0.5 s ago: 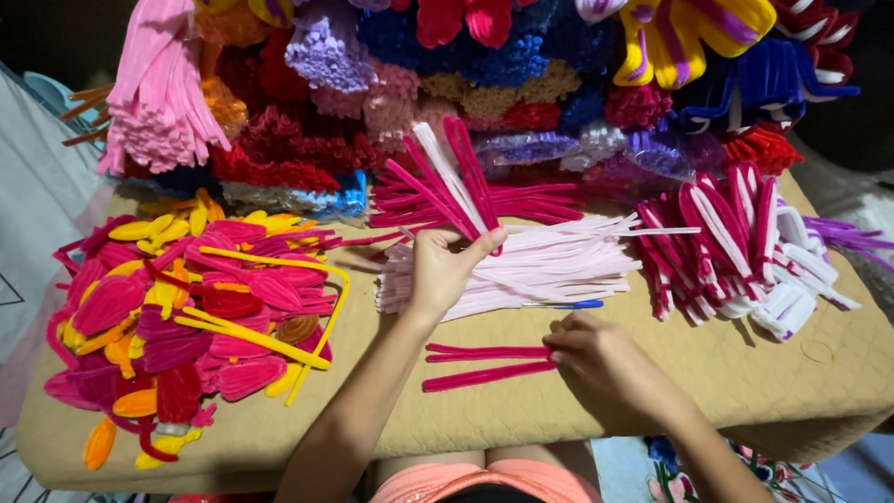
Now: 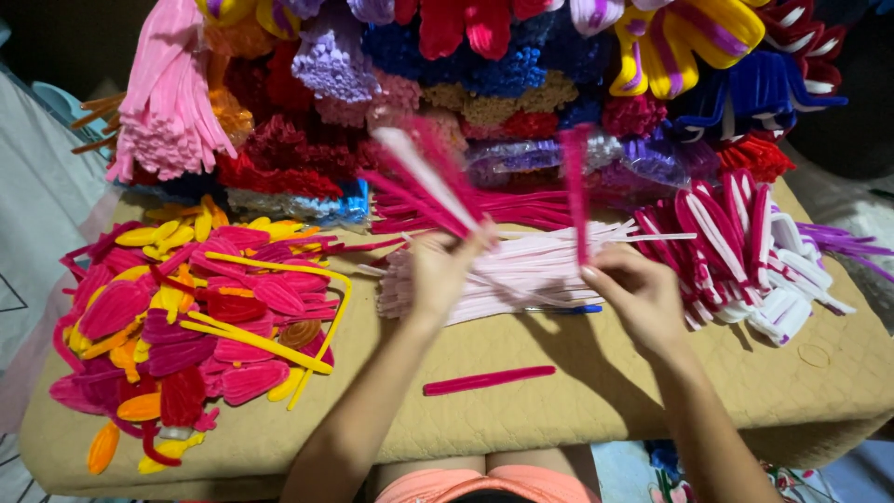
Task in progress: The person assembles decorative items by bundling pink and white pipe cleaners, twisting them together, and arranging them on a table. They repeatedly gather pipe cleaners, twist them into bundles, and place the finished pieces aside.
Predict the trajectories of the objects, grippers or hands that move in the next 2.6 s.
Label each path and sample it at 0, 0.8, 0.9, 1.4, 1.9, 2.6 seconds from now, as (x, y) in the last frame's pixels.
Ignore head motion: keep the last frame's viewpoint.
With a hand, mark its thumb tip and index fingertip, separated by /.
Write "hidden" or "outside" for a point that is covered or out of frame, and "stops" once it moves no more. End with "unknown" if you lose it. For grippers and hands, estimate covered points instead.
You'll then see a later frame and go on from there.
bundle of magenta and white pipe cleaners: (436, 184) (447, 207) (377, 184) (345, 182) (371, 190) (428, 214)
folded magenta pipe cleaner: (578, 198) (530, 211) (537, 214) (530, 220) (523, 226) (493, 230)
left hand: (501, 226)/(494, 242) (500, 242)/(484, 234) (446, 218)/(441, 217) (407, 202)/(410, 213) (429, 221)/(428, 233) (493, 247)/(479, 252)
right hand: (576, 273)/(579, 269) (524, 235)/(524, 232) (531, 230)/(531, 231) (532, 233)/(533, 231) (519, 243)/(519, 245) (496, 255)/(495, 252)

